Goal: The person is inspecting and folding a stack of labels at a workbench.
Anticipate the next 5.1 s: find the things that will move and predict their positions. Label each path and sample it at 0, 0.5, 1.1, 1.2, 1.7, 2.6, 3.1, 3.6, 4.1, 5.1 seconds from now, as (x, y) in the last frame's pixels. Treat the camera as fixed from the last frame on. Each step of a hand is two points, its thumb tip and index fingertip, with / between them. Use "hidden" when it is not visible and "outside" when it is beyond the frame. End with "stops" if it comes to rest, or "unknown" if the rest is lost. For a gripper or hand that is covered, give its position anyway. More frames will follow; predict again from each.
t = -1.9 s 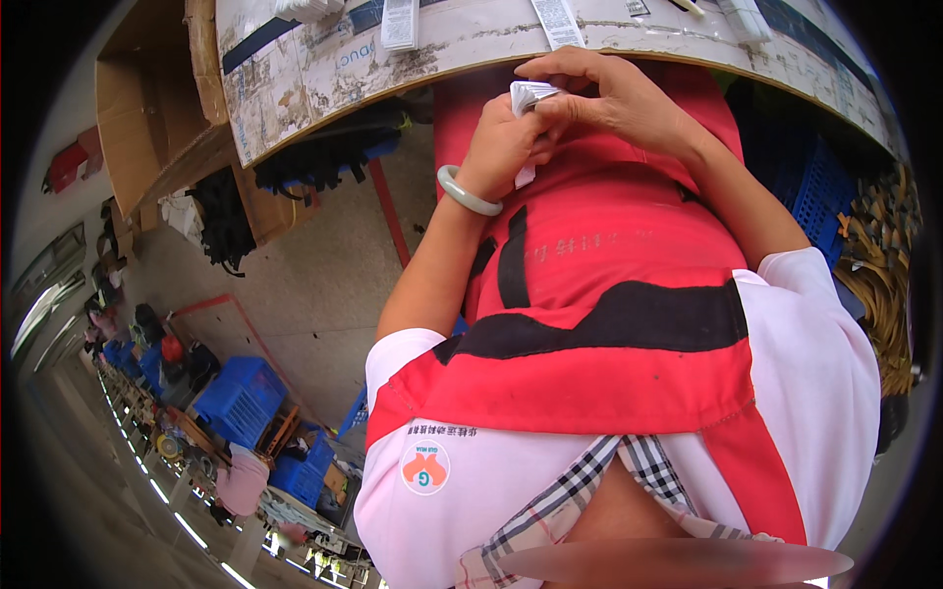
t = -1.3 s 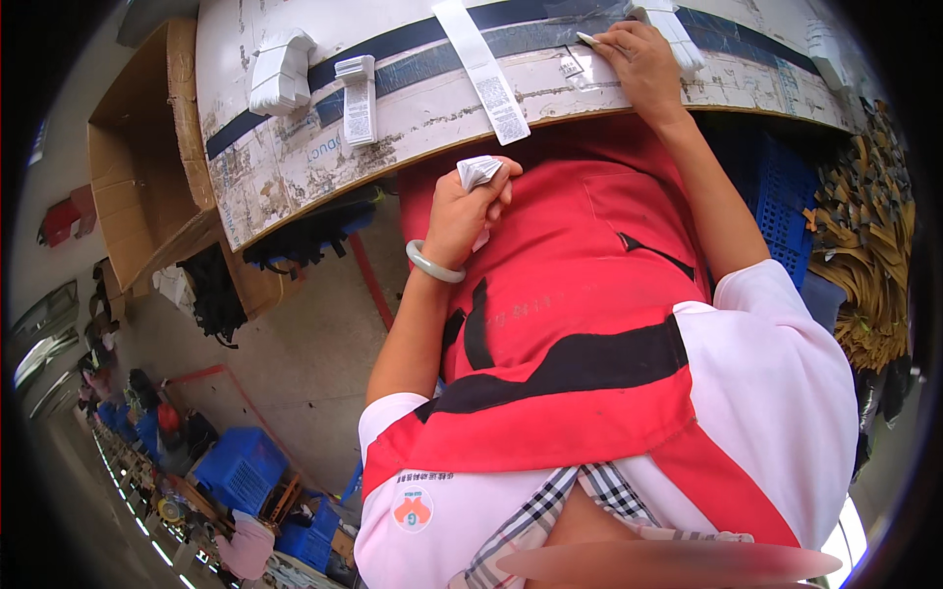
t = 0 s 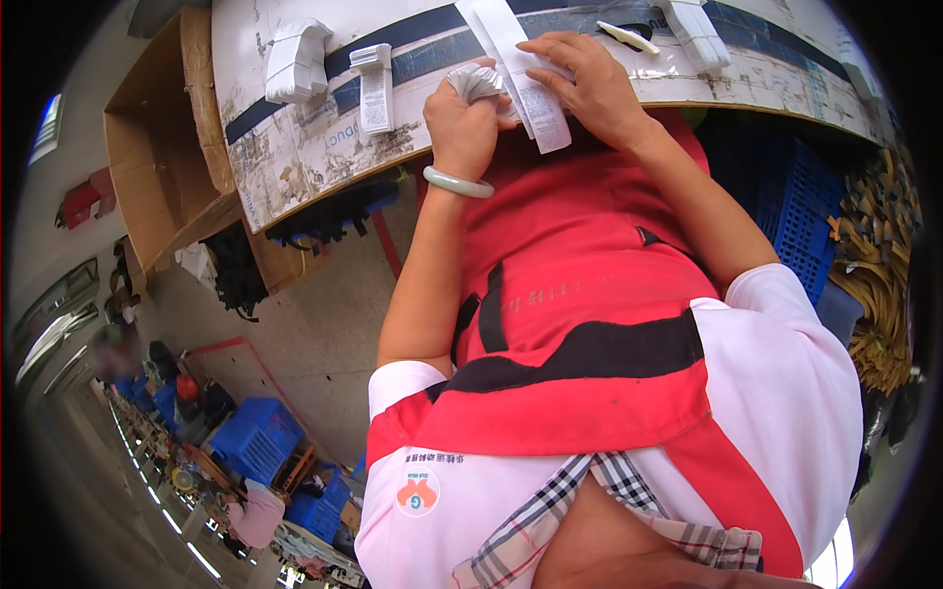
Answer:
bundle of folded white labels: (476, 85) (455, 30) (459, 3) (457, 3) (440, 17) (466, 134) (473, 134) (472, 145) (489, 170) (465, 144)
stack of long white label strips: (522, 71) (515, 72) (524, 69) (521, 69) (520, 72) (496, 79) stops
white printed label: hidden hidden hidden hidden hidden hidden (511, 130) (511, 150) (498, 178) hidden
left hand: (491, 88)/(494, 71) (464, 32)/(457, 20) (446, 8)/(446, 1) (445, 4)/(443, 0) (452, 16)/(440, 8) (494, 126)/(497, 118) (483, 133)/(492, 107) (495, 141)/(495, 124) (494, 133)/(529, 143) (487, 140)/(491, 125)
right hand: (536, 72)/(528, 47) (534, 69)/(525, 48) (532, 65)/(525, 49) (532, 65)/(525, 48) (532, 66)/(525, 47) (545, 58)/(539, 41) (519, 116)/(511, 106) (515, 132)/(520, 126) (515, 113)/(508, 105) (517, 124)/(514, 118)

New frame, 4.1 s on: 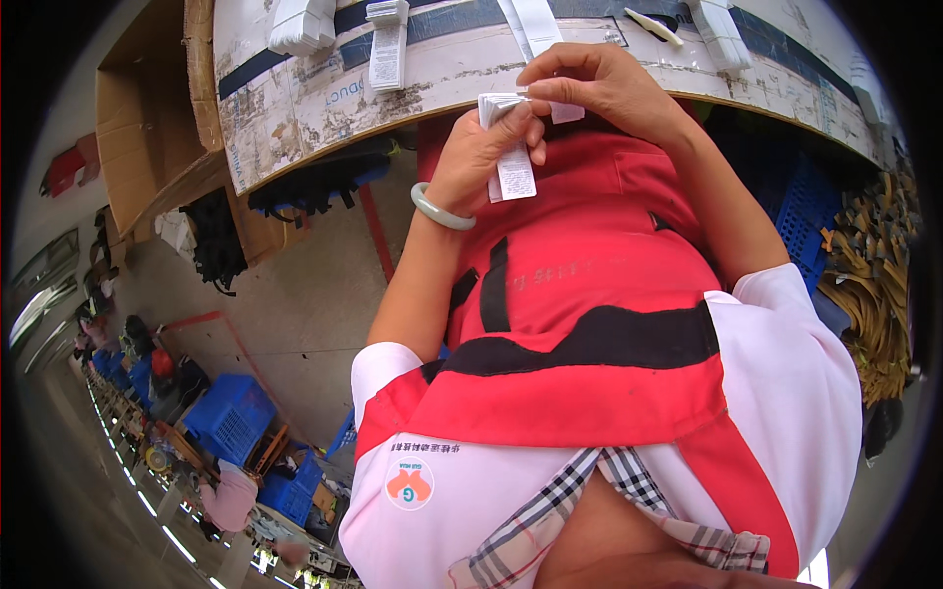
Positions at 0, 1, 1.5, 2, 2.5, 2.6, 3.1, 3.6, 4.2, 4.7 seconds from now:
bundle of folded white labels: (505, 138) (484, 109) (512, 149) (487, 112) (480, 104) (484, 106) (496, 140) (490, 119) (482, 97) (483, 118)
white printed label: hidden (529, 110) (522, 149) hidden hidden hidden hidden hidden hidden hidden
white printed label: hidden hidden hidden hidden hidden hidden hidden hidden (522, 102) (520, 151)
left hand: (517, 99)/(550, 116) (507, 107)/(513, 92) (515, 94)/(541, 109) (516, 98)/(529, 100) (510, 103)/(510, 88) (509, 105)/(513, 92) (499, 90)/(534, 110) (516, 105)/(531, 108) (503, 99)/(511, 79) (515, 94)/(533, 106)
right hand: (539, 83)/(531, 75) (543, 93)/(538, 88) (527, 109)/(526, 113) (547, 43)/(549, 37) (537, 90)/(535, 85) (536, 91)/(535, 88) (527, 110)/(525, 112) (552, 39)/(552, 30) (542, 79)/(532, 70) (534, 101)/(533, 109)

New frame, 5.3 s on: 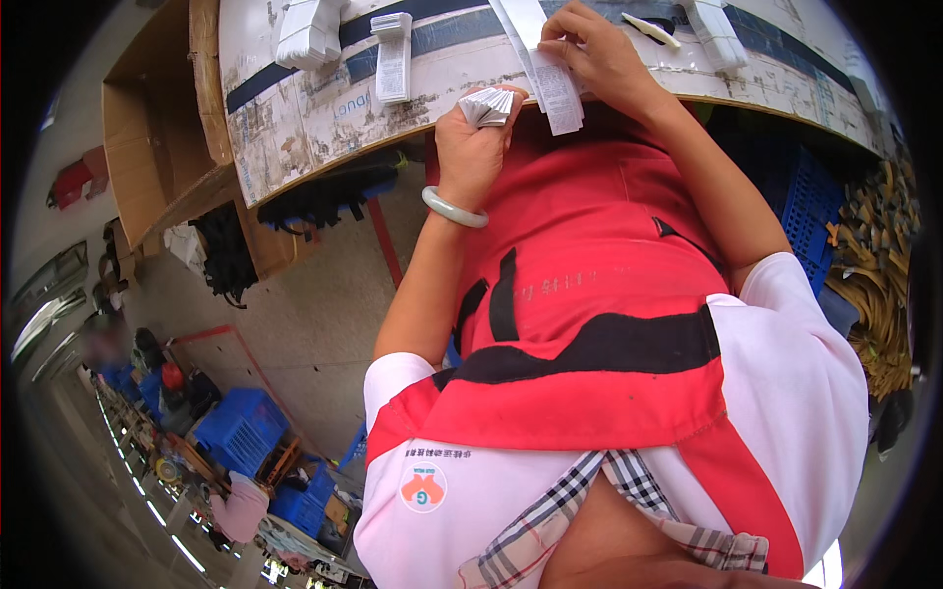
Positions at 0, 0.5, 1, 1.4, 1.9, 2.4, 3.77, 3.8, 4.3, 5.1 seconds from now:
bundle of folded white labels: (486, 107) (489, 95) (486, 105) (483, 111) (502, 141) (478, 112) (490, 117) (490, 116) (513, 160) (516, 166)
white printed label: hidden (526, 96) (528, 97) (540, 145) hidden hidden hidden hidden hidden hidden
white printed label: hidden hidden hidden hidden hidden hidden (537, 150) (539, 154) (522, 176) hidden
left hand: (520, 103)/(520, 97) (508, 87)/(513, 71) (499, 108)/(509, 80) (515, 100)/(527, 106) (520, 111)/(539, 116) (514, 100)/(510, 87) (518, 113)/(521, 107) (521, 112)/(525, 110) (546, 146)/(547, 141) (538, 151)/(547, 157)
right hand: (550, 47)/(555, 43) (548, 74)/(550, 68) (539, 88)/(535, 83) (536, 121)/(538, 124) (546, 57)/(552, 51) (552, 55)/(558, 50) (541, 105)/(542, 102) (541, 107)/(545, 107) (533, 122)/(531, 117) (536, 145)/(536, 134)

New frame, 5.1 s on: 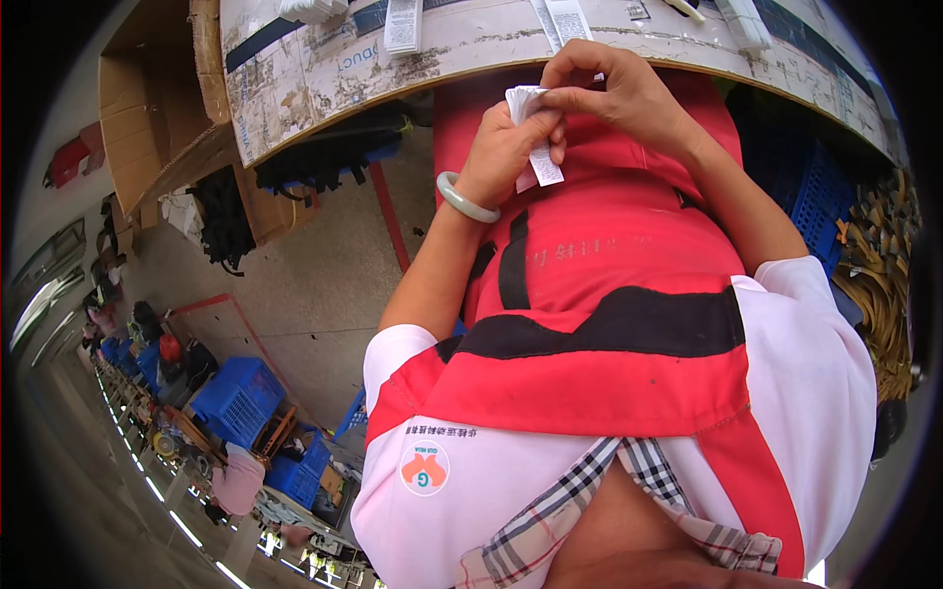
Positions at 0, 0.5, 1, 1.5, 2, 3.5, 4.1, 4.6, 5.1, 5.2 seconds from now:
bundle of folded white labels: (530, 124) (536, 116) (535, 122) (553, 130) (533, 115) (502, 67) (496, 65) (516, 87) (500, 57) (499, 63)
white printed label: hidden hidden hidden hidden hidden (548, 54) (569, 137) hidden hidden hidden
left hand: (555, 109)/(563, 117) (557, 116)/(563, 125) (563, 116)/(576, 129) (579, 128)/(585, 144) (560, 105)/(573, 112) (523, 71)/(530, 46) (526, 61)/(540, 65) (540, 68)/(552, 70) (518, 61)/(518, 39) (514, 67)/(518, 43)
right hand: (553, 102)/(552, 91) (553, 140)/(524, 86) (553, 121)/(529, 81) (562, 107)/(554, 103) (676, 5)/outside (560, 50)/(555, 43) (563, 86)/(560, 88) outside (555, 26)/(547, 20) (556, 35)/(546, 26)

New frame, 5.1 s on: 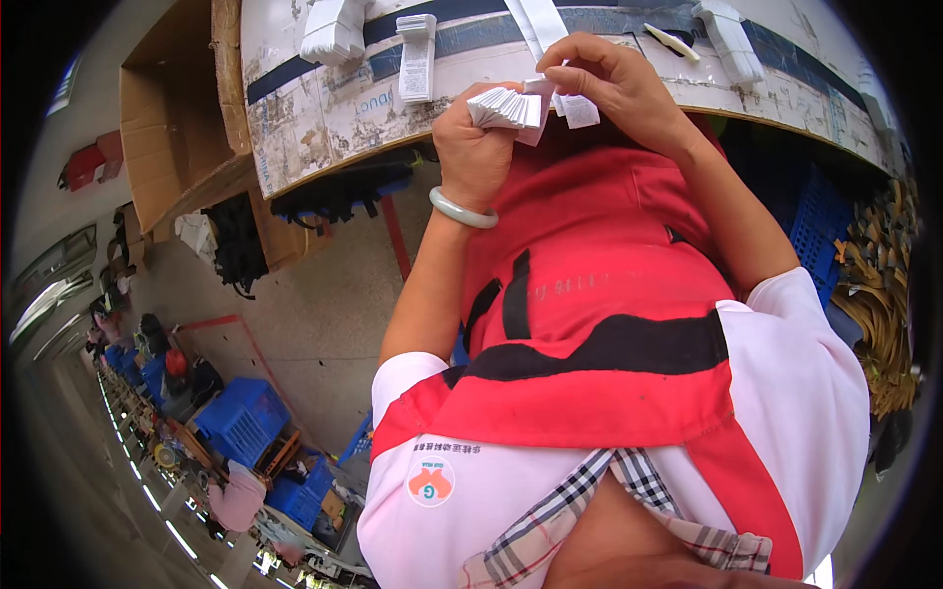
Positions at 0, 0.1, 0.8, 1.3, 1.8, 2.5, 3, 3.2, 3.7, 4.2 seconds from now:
bundle of folded white labels: (504, 109) (503, 115) (495, 123) (525, 168) (535, 189) (528, 182) (530, 182) (530, 183) (540, 185) (539, 178)
white printed label: (538, 109) (538, 113) (561, 155) (534, 167) (539, 192) hidden hidden hidden hidden hidden
left hand: (521, 112)/(521, 92) (517, 118)/(521, 95) (526, 116)/(537, 119) (481, 117)/(560, 138) (503, 141)/(557, 164) (560, 182)/(559, 180) (559, 178)/(562, 186) (558, 175)/(561, 187) (567, 183)/(571, 193) (568, 174)/(569, 191)
right hand: (554, 79)/(547, 72) (556, 88)/(547, 78) (563, 130)/(558, 134) (543, 119)/(538, 116) (546, 146)/(546, 142) (552, 167)/(554, 159) (557, 170)/(559, 162) (559, 170)/(562, 161) (561, 186)/(542, 160) (553, 162)/(545, 153)

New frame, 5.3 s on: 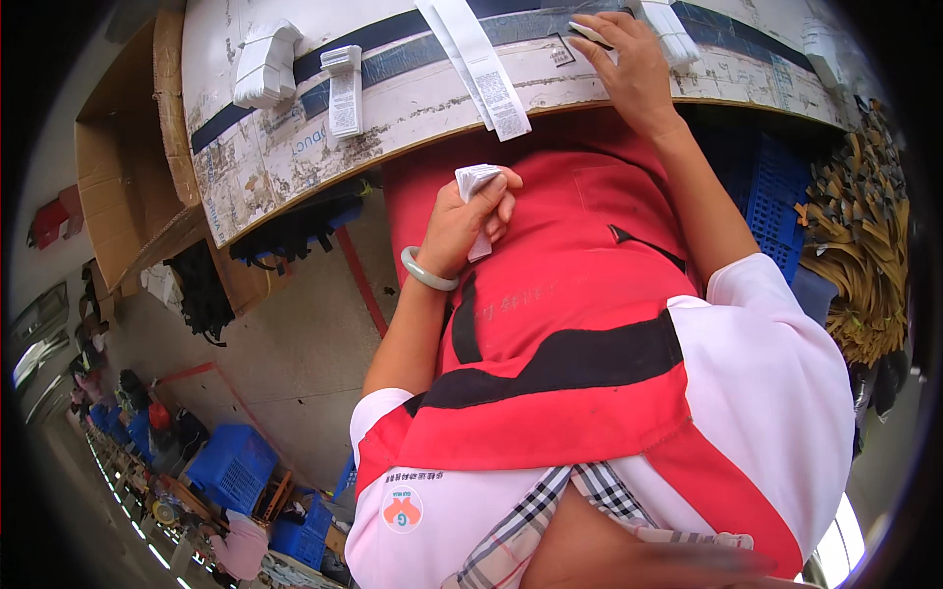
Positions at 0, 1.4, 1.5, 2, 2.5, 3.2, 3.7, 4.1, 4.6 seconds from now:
bundle of folded white labels: (477, 191) (434, 132) (432, 133) (424, 137) (446, 144) (430, 127) (426, 134) (465, 179) (459, 178)
white printed label: hidden (480, 134) (479, 135) (491, 170) hidden hidden hidden hidden hidden
white printed label: hidden hidden hidden hidden hidden (475, 133) (493, 170) (472, 176) hidden
left hand: (502, 180)/(519, 184) (454, 130)/(457, 111) (455, 134)/(458, 115) (452, 121)/(473, 129) (468, 124)/(483, 126) (452, 136)/(453, 106) (451, 122)/(469, 123) (413, 130)/(490, 141) (472, 147)/(491, 155)
right hand: (576, 45)/(574, 31) (484, 111)/(478, 99) (482, 114)/(478, 107) (484, 136)/(489, 139) (483, 54)/(484, 46) (483, 106)/(475, 95) (490, 128)/(490, 132) (474, 128)/(470, 125) (476, 131)/(470, 127)

